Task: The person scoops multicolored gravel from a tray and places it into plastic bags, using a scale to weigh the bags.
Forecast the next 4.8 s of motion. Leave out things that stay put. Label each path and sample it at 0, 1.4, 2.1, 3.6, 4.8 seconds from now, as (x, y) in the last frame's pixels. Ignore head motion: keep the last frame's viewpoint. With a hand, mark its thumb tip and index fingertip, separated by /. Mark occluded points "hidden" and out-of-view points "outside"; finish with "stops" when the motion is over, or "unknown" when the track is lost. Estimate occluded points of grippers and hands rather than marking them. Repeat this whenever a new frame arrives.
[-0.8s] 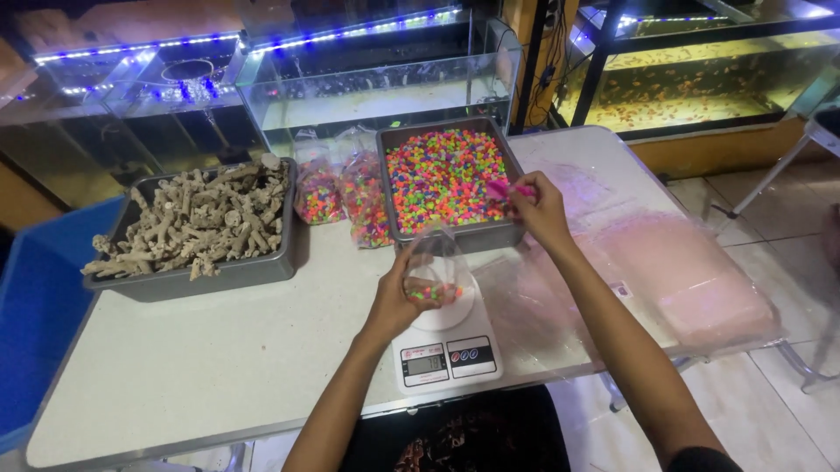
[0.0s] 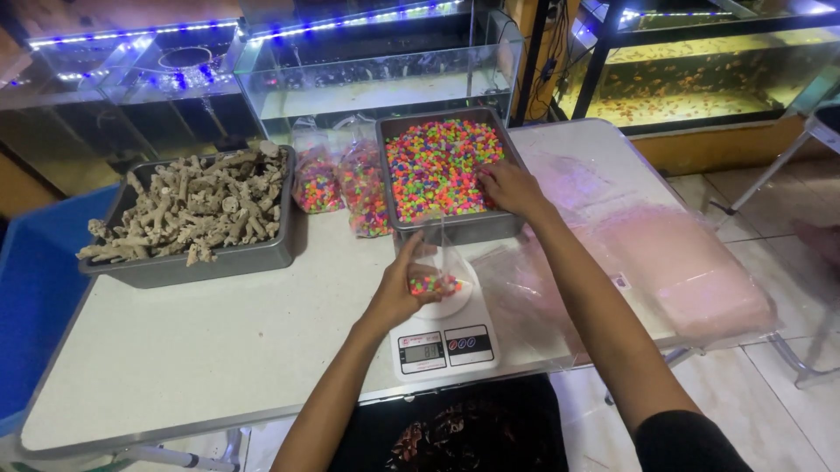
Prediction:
small pink plastic scoop: (483, 182) (489, 195) (485, 178) (438, 212) (474, 179)
right hand: (479, 176)/(475, 172) (478, 174)/(485, 195) (495, 149)/(493, 165) (447, 206)/(442, 213) (478, 167)/(470, 165)

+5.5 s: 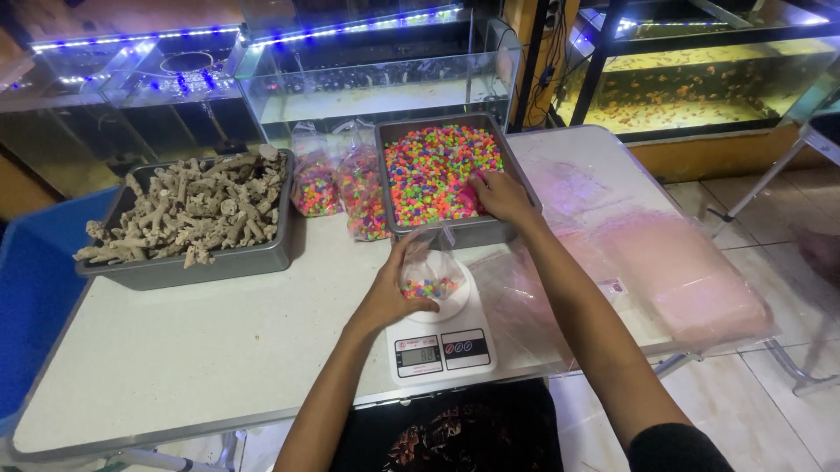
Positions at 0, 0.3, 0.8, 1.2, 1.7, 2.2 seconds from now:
right hand: (467, 177)/(471, 189) (464, 181)/(473, 200) (463, 182)/(474, 203) (463, 179)/(472, 204) (479, 164)/(477, 186) (491, 156)/(493, 178)

